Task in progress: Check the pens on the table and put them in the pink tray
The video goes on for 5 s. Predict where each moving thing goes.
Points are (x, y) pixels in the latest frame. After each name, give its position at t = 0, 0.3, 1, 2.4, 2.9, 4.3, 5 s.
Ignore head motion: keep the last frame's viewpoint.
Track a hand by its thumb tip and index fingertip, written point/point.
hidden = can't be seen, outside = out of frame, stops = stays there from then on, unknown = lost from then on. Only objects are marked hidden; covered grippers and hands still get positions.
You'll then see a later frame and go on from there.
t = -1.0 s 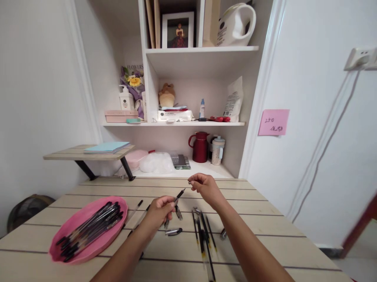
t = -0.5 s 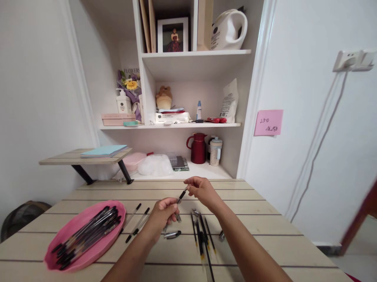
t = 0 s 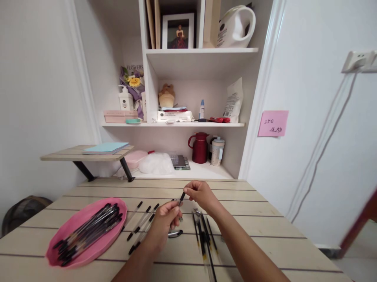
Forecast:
clear pen barrel with black grip: (179, 204) (178, 204) (178, 205) (177, 212) (172, 207) (176, 210) (175, 213)
small metal pen tip: (185, 190) (184, 190) (183, 192) (182, 196) (174, 190) (185, 194) hidden
clear pen cap with black clip: hidden hidden hidden hidden hidden (190, 187) (183, 197)
left hand: (180, 209)/(182, 205) (180, 209)/(181, 205) (180, 209)/(182, 206) (179, 209)/(183, 208) (178, 210)/(174, 207) (178, 210)/(182, 210) (178, 213)/(182, 209)
right hand: (184, 190)/(187, 193) (184, 187)/(183, 189) (182, 192)/(184, 192) (181, 192)/(183, 195) (192, 195)/(192, 197) (194, 185)/(192, 182) (181, 197)/(181, 198)

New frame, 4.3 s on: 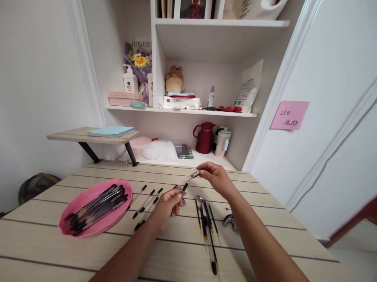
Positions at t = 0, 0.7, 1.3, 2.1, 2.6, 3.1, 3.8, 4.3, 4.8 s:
clear pen barrel with black grip: (180, 195) (179, 197) (175, 193) (117, 188) (107, 201) hidden hidden hidden hidden
clear pen cap with black clip: (196, 174) (188, 183) (185, 183) (130, 180) (118, 193) hidden hidden hidden hidden
clear pen barrel with black grip: (137, 197) (137, 197) (137, 197) (137, 197) (137, 197) hidden hidden hidden (154, 202)
clear pen barrel with black grip: (151, 201) (151, 201) (151, 201) (151, 201) (151, 201) (155, 197) (159, 199) (161, 201) hidden
clear pen barrel with black grip: (147, 212) (147, 212) (147, 212) (147, 212) (147, 212) (152, 205) (156, 208) (160, 211) (160, 211)
clear pen barrel with black grip: hidden hidden hidden (155, 219) (155, 219) (155, 219) (168, 211) stops
left hand: (182, 195)/(185, 195) (182, 198)/(186, 194) (181, 192)/(183, 192) (122, 190)/(126, 188) (111, 201)/(116, 193) (164, 208)/(153, 190) (175, 196)/(164, 187) (156, 193)/(155, 190) (152, 197)/(154, 197)
right hand: (200, 173)/(197, 170) (186, 183)/(186, 184) (183, 183)/(184, 187) (210, 209)/(209, 214) (219, 206)/(217, 210) (226, 202)/(224, 206) (230, 193)/(229, 196) (225, 197)/(225, 201) (214, 208)/(214, 207)

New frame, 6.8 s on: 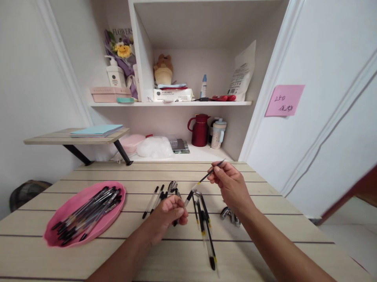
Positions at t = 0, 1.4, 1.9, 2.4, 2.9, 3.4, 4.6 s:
clear pen barrel with black grip: (184, 206) (175, 199) (175, 200) (179, 204) (179, 203) (179, 200) (181, 198)
small metal pen tip: hidden hidden hidden (190, 176) (187, 181) stops
left hand: (184, 209)/(183, 209) (176, 202)/(178, 197) (176, 202)/(180, 197) (181, 206)/(184, 203) (181, 206)/(184, 201) (182, 204)/(183, 198) (183, 205)/(180, 198)
right hand: (216, 168)/(214, 165) (200, 186)/(198, 187) (196, 189)/(194, 189) (193, 176)/(193, 175) (187, 181)/(187, 180) (187, 180)/(184, 179) (185, 183)/(186, 182)

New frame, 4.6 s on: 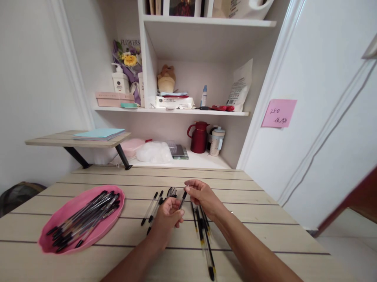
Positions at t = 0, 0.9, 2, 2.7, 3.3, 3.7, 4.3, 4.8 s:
clear pen barrel with black grip: (181, 204) (180, 206) (183, 208) (187, 209) (181, 210) (181, 207) (89, 211) hidden
clear pen cap with black clip: hidden hidden (208, 198) (200, 191) (192, 196) (191, 194) (107, 195) hidden
left hand: (183, 211)/(180, 205) (183, 210)/(181, 206) (186, 213)/(186, 211) (184, 216)/(187, 212) (183, 213)/(186, 209) (181, 209)/(186, 204) (94, 201)/(94, 200) (150, 203)/(151, 202)
right hand: (186, 190)/(187, 188) (212, 198)/(213, 198) (212, 203)/(205, 201) (199, 195)/(195, 187) (189, 195)/(190, 195) (192, 192)/(191, 187) (201, 185)/(197, 188) (217, 185)/(217, 189)

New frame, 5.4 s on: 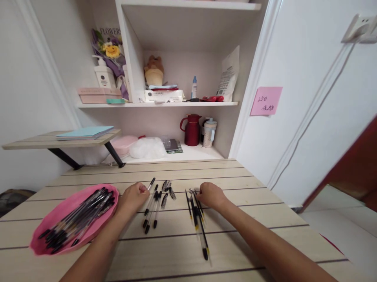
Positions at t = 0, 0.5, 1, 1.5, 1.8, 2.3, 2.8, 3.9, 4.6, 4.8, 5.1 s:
clear pen barrel with black grip: (145, 193) (167, 203) (172, 207) (171, 207) (172, 208) (173, 207) (173, 207) (171, 206) (173, 209) stops
black ink refill with yellow end: (200, 208) (195, 182) (192, 171) (192, 172) (191, 174) (190, 175) (181, 181) hidden hidden hidden hidden
left hand: (146, 193)/(146, 194) (170, 199)/(174, 195) (174, 205)/(180, 202) (173, 204)/(179, 202) (174, 205)/(179, 203) (177, 206)/(180, 202) (175, 205)/(180, 202) (174, 205)/(177, 202) (176, 208)/(179, 205) stops
right hand: (201, 197)/(201, 196) (195, 178)/(192, 176) (197, 166)/(197, 166) (196, 167)/(196, 167) (195, 168)/(195, 167) (191, 171)/(193, 174) (181, 181)/(183, 186) (189, 186)/(190, 190) (186, 183)/(186, 184) (186, 178)/(186, 178) (183, 183)/(183, 179)

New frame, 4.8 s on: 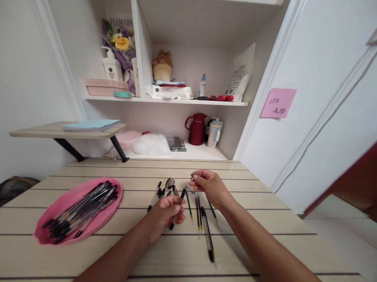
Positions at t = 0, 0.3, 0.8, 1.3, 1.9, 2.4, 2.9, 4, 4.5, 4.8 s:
clear pen barrel with black grip: (178, 208) (178, 208) (179, 207) (179, 206) (179, 202) (179, 196) (179, 197) (179, 201) (177, 199) (177, 197)
small metal pen tip: (192, 179) (189, 180) (187, 187) (188, 187) (185, 186) (186, 180) (186, 183) (187, 184) (183, 177) (182, 176)
left hand: (182, 206)/(184, 204) (182, 207)/(184, 204) (183, 207)/(185, 206) (182, 206)/(186, 204) (183, 203)/(184, 199) (185, 200)/(180, 195) (184, 200)/(179, 196) (183, 201)/(181, 201) (180, 197)/(182, 196) (180, 196)/(183, 196)
right hand: (192, 176)/(192, 176) (189, 181)/(190, 177) (188, 187)/(187, 178) (189, 187)/(188, 177) (185, 185)/(188, 188) (185, 181)/(184, 180) (186, 183)/(188, 184) (188, 184)/(187, 184) (204, 179)/(206, 183) (228, 198)/(229, 197)

